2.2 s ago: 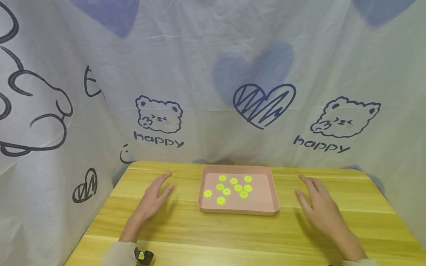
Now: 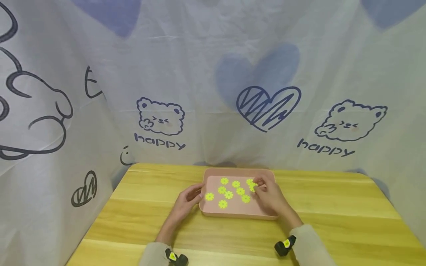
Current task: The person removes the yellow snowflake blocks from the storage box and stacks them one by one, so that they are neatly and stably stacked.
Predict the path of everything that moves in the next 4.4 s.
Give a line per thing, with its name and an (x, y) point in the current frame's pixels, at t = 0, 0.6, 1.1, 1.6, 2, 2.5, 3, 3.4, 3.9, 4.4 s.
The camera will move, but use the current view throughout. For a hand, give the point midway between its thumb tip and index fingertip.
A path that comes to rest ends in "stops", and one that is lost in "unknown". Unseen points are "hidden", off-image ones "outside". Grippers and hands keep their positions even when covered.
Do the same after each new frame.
yellow snowflake block: (253, 187) (257, 193) (253, 210) (242, 229) (241, 233) stops
right hand: (251, 182) (253, 191) (248, 206) (239, 225) (238, 228) (235, 229) (235, 226) (246, 198) (248, 178) (248, 180)

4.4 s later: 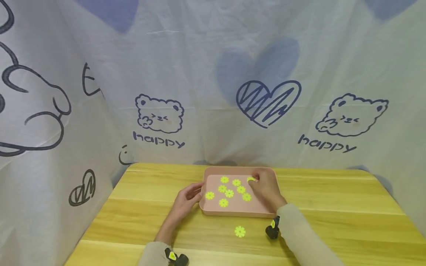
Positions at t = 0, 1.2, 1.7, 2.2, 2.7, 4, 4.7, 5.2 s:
yellow snowflake block: (251, 179) (258, 182) (258, 194) (255, 205) (247, 217) (240, 230) stops
right hand: (249, 178) (255, 177) (255, 189) (251, 202) (242, 213) (236, 225) stops

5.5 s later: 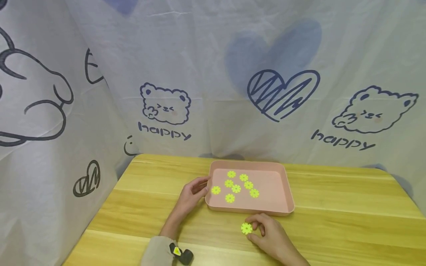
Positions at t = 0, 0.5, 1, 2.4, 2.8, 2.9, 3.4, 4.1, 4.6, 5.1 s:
yellow snowflake block: (254, 193) (254, 193) (254, 193) (258, 188) (262, 184) (263, 185) (267, 188) (270, 194) (267, 202) (260, 211)
right hand: (243, 224) (244, 220) (252, 192) (254, 184) (259, 179) (260, 180) (265, 184) (264, 191) (263, 199) (256, 207)

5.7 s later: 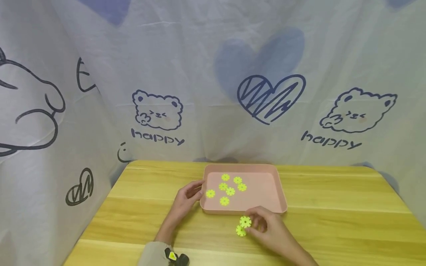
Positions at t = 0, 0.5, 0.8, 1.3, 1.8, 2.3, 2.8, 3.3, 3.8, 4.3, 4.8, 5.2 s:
yellow snowflake block: (245, 222) (244, 225) (244, 225) (243, 226) (241, 229) stops
right hand: (241, 217) (240, 221) (240, 221) (239, 223) (237, 224) (237, 224) (237, 225) (237, 225) (239, 223) (245, 194) (242, 184) (240, 184)

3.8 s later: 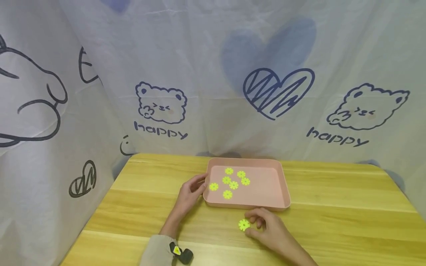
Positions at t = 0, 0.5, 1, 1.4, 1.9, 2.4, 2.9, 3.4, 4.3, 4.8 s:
yellow snowflake block: (246, 182) (246, 182) (246, 182) (246, 181) (249, 181) (261, 180) (262, 186) (268, 188) (268, 200) (261, 206)
right hand: (242, 219) (248, 190) (245, 180) (243, 180) (248, 175) (258, 174) (260, 180) (264, 185) (263, 197) (257, 203)

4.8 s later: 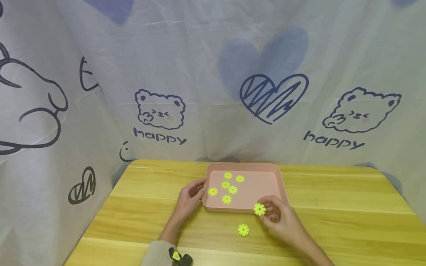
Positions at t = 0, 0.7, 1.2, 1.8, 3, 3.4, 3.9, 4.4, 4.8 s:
yellow snowflake block: (260, 209) (250, 218) (246, 224) (244, 227) stops
right hand: (256, 206) (246, 215) (242, 221) (241, 224) (240, 225) (240, 225) (240, 225) (240, 225) (240, 218)

